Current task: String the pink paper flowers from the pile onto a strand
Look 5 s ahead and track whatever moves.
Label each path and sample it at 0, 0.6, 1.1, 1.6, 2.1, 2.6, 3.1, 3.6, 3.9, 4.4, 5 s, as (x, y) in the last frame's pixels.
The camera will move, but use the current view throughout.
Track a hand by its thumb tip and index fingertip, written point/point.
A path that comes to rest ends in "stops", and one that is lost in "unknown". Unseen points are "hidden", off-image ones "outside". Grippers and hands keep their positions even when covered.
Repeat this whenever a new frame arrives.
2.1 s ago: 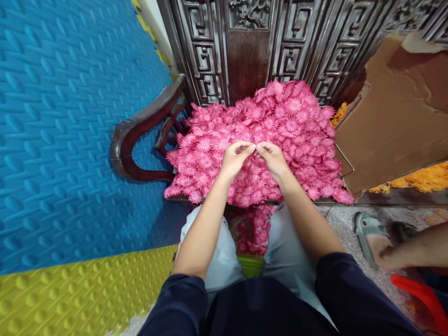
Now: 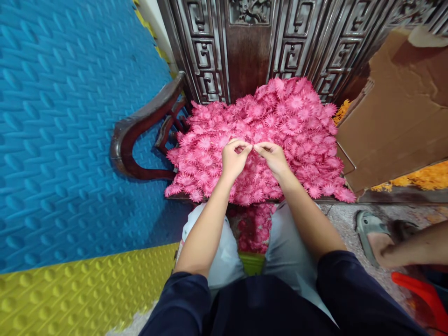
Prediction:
left hand: (250, 147)/(251, 149) (226, 136)/(223, 134) (255, 145)/(256, 144) (250, 147)/(253, 148) (249, 145)/(251, 144) (252, 145)/(254, 145) (253, 144)/(252, 145) (251, 144)/(254, 144) (249, 143)/(250, 144) (221, 131)/(217, 131) (252, 145)/(253, 142)

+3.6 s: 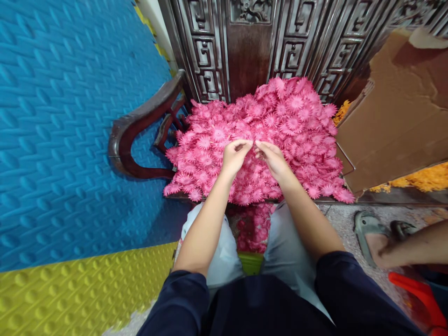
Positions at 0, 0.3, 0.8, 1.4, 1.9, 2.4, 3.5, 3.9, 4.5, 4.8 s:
small stack of pink paper flowers: (254, 144) (253, 144) (252, 141) (256, 145) (252, 146) (252, 146) (263, 139) (259, 143) stops
left hand: (251, 143)/(254, 144) (249, 143)/(250, 143) (221, 130)/(217, 130) (252, 144)/(252, 142) (246, 144)/(248, 145) (250, 146)/(250, 145) (216, 133)/(215, 133) (256, 144)/(254, 142) (250, 145)/(253, 146) (252, 146)/(254, 145)
right hand: (256, 143)/(255, 147) (254, 145)/(255, 148) (256, 144)/(258, 147) (256, 147)/(254, 145) (253, 148)/(252, 148) (250, 146)/(251, 147) (270, 141)/(271, 142) (259, 144)/(258, 143) stops

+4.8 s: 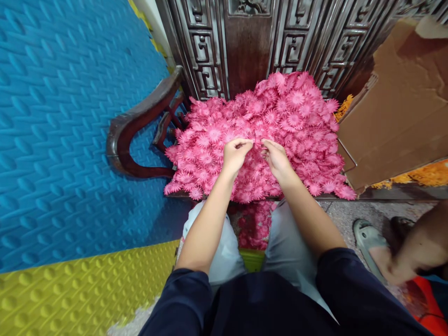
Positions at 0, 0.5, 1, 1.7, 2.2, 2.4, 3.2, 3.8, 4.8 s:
small stack of pink paper flowers: (258, 143) (253, 142) (257, 141) (255, 142) (263, 134) (261, 137) (255, 143) (261, 136) (258, 141)
left hand: (252, 144)/(254, 143) (252, 143)/(254, 143) (254, 143)/(256, 141) (255, 142)/(254, 142) (226, 132)/(228, 134) (218, 133)/(212, 125) (253, 142)/(255, 143) (224, 131)/(226, 134) (256, 142)/(253, 140)

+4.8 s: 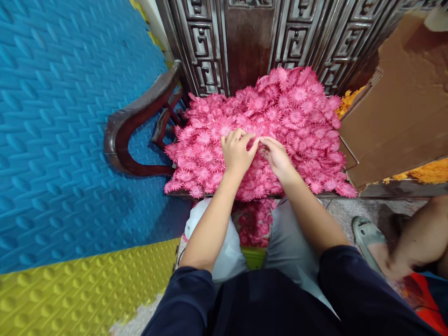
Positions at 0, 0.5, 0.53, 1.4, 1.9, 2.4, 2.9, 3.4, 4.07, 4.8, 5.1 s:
small stack of pink paper flowers: (260, 138) (258, 138) (258, 138) (256, 139) (261, 138) (258, 137) (263, 137) (259, 134) (264, 139) (275, 129) (265, 135)
left hand: (258, 139)/(255, 137) (256, 139)/(254, 137) (255, 139)/(254, 137) (253, 137)/(252, 139) (259, 139)/(259, 141) (252, 136)/(254, 139) (228, 129)/(225, 124) (250, 137)/(244, 131) (261, 139)/(262, 139) (225, 125)/(223, 126) (257, 136)/(256, 138)
right hand: (261, 139)/(260, 139) (261, 138)/(260, 138) (261, 138)/(260, 138) (258, 140)/(258, 139) (260, 140)/(260, 138) (260, 138)/(261, 138) (268, 136)/(271, 138) (256, 140)/(258, 139) (264, 139)/(262, 139) (280, 127)/(279, 133) (268, 134)/(267, 137)

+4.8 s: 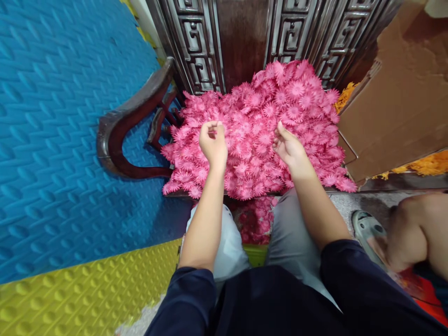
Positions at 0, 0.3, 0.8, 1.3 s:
small stack of pink paper flowers: (273, 126) (263, 133) (258, 135) (261, 132)
left hand: (221, 124)/(219, 125) (255, 133)/(254, 136) (246, 134)/(249, 135) (248, 133)/(244, 130)
right hand: (278, 124)/(277, 130) (266, 131)/(265, 135) stops

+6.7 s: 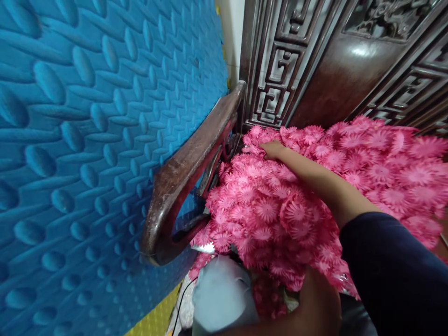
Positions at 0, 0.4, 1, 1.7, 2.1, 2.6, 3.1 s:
clump of pink paper flowers: (258, 140) (263, 136) (279, 123) (277, 139) (291, 158) (291, 185) (285, 170)
left hand: (337, 304)/(332, 284) (325, 298)/(322, 295) (368, 333)/(349, 309) (363, 288)/(350, 280) (306, 222)/(310, 211) (282, 194)/(281, 189) (264, 188)/(258, 202)
right hand: (265, 158)/(261, 150) (269, 143)/(266, 141) (277, 136)/(279, 129) (293, 135)/(286, 134) (296, 149)/(285, 151) (296, 179)/(281, 177) (290, 170)/(284, 166)

